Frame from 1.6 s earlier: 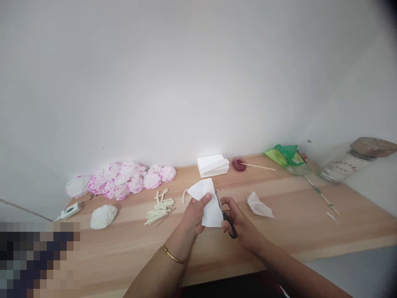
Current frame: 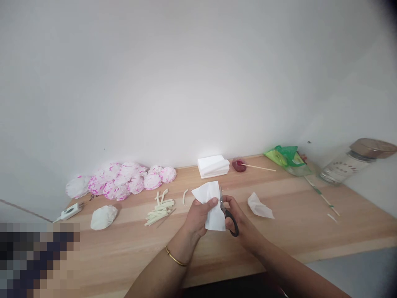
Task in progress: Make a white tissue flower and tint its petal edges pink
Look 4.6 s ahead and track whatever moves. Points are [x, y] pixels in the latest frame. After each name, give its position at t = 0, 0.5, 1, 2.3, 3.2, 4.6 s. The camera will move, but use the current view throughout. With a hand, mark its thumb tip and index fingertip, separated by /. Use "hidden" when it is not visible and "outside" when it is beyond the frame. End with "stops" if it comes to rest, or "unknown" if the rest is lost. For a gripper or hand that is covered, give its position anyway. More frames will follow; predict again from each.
white tissue sheet: [210, 204] [211, 206] [212, 206] [213, 203] [214, 217] [216, 222]
left hand: [218, 199]/[217, 199] [219, 200]/[217, 199] [220, 201]/[219, 200] [192, 191]/[205, 184] [213, 198]/[214, 195] [217, 203]/[215, 204]

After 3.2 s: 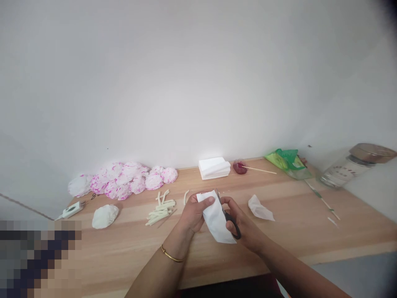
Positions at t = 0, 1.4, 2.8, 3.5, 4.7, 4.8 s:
white tissue sheet: [216, 217] [217, 222] [211, 218] [196, 201] [220, 202] [222, 193]
black-handled scissors: [228, 217] [230, 218] [232, 211] [261, 202] [271, 195] [271, 195]
crumpled white tissue scrap: [261, 209] [261, 209] [261, 209] [263, 186] [268, 184] [268, 184]
left hand: [215, 198]/[216, 196] [219, 203]/[216, 205] [215, 201]/[212, 201] [192, 184]/[189, 186] [214, 191]/[203, 179] [214, 187]/[203, 173]
right hand: [227, 222]/[221, 208] [232, 223]/[222, 209] [232, 217]/[225, 208] [266, 207]/[262, 202] [229, 184]/[225, 178] [230, 179]/[225, 174]

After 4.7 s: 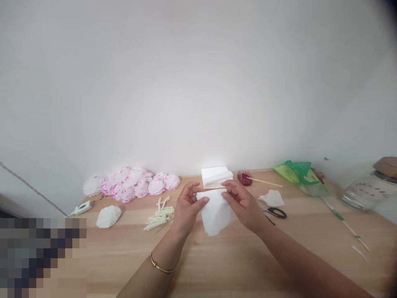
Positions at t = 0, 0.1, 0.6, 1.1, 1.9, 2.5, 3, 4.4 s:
white tissue sheet: [215, 211] [217, 202] [212, 196] [214, 204] [215, 205] [216, 206] [218, 210] [214, 204]
left hand: [209, 198]/[200, 186] [209, 195]/[200, 180] [205, 188]/[201, 181] [208, 199]/[204, 201] [214, 204]/[213, 203] [215, 206]/[214, 205] [213, 205]/[215, 205] [203, 199]/[201, 198]
right hand: [225, 193]/[222, 187] [226, 188]/[222, 182] [227, 188]/[220, 184] [222, 200]/[216, 195] [220, 203]/[219, 203] [218, 201]/[218, 205] [221, 206]/[219, 201] [226, 196]/[229, 198]

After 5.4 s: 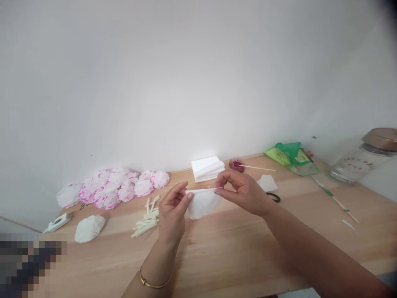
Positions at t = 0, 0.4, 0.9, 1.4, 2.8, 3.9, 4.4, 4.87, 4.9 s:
white tissue sheet: [203, 203] [203, 201] [212, 213] [220, 197] [216, 254] [213, 244] stops
left hand: [191, 194]/[186, 184] [193, 191]/[191, 193] [206, 202]/[203, 193] [212, 206]/[212, 204] [198, 226]/[198, 230] [193, 219]/[197, 223] [194, 222]/[195, 227] [195, 222]/[197, 224] [194, 222]/[197, 224]
right hand: [218, 190]/[219, 188] [216, 189]/[216, 191] [210, 196]/[211, 202] [224, 176]/[223, 181] [214, 221]/[216, 225] [218, 216]/[215, 220] stops

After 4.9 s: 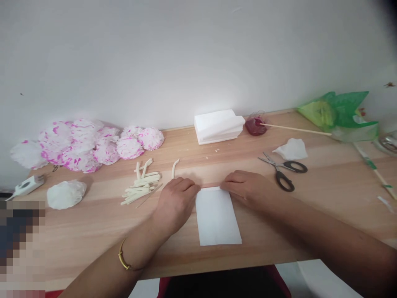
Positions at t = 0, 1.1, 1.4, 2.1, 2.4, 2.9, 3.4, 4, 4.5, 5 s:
left hand: [196, 193]/[199, 194] [197, 193]/[196, 199] [196, 196]/[195, 202] [200, 204]/[213, 197] [188, 186]/[196, 174] [212, 197]/[219, 190] [208, 196]/[215, 192] [203, 194]/[207, 188] [200, 196]/[200, 195] [194, 200]/[199, 195]
right hand: [228, 188]/[221, 191] [228, 190]/[226, 195] [234, 193]/[225, 196] [236, 192]/[224, 194] [237, 191]/[223, 193] [235, 193]/[224, 194] [242, 187]/[225, 192] [229, 197]/[217, 195] [231, 196]/[218, 196] [236, 191]/[222, 194]

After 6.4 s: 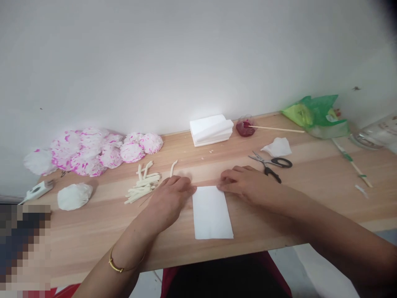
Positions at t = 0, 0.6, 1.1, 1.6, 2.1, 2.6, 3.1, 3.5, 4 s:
white tissue sheet: [212, 213] [212, 212] [209, 211] [207, 208] [207, 183] [203, 198] stops
left hand: [190, 195]/[196, 192] [189, 197]/[196, 194] [189, 180]/[195, 177] [200, 186]/[202, 192] [190, 183]/[195, 182] [196, 219]/[198, 224] [192, 216]/[193, 222] [192, 213]/[191, 221] [192, 213]/[190, 221]
right hand: [232, 186]/[218, 190] [218, 181]/[219, 182] [218, 183]/[220, 187] [213, 187]/[212, 187] [224, 176]/[217, 176] [223, 213]/[222, 217] [221, 210]/[224, 212] [220, 208]/[229, 213] [221, 208]/[229, 211]

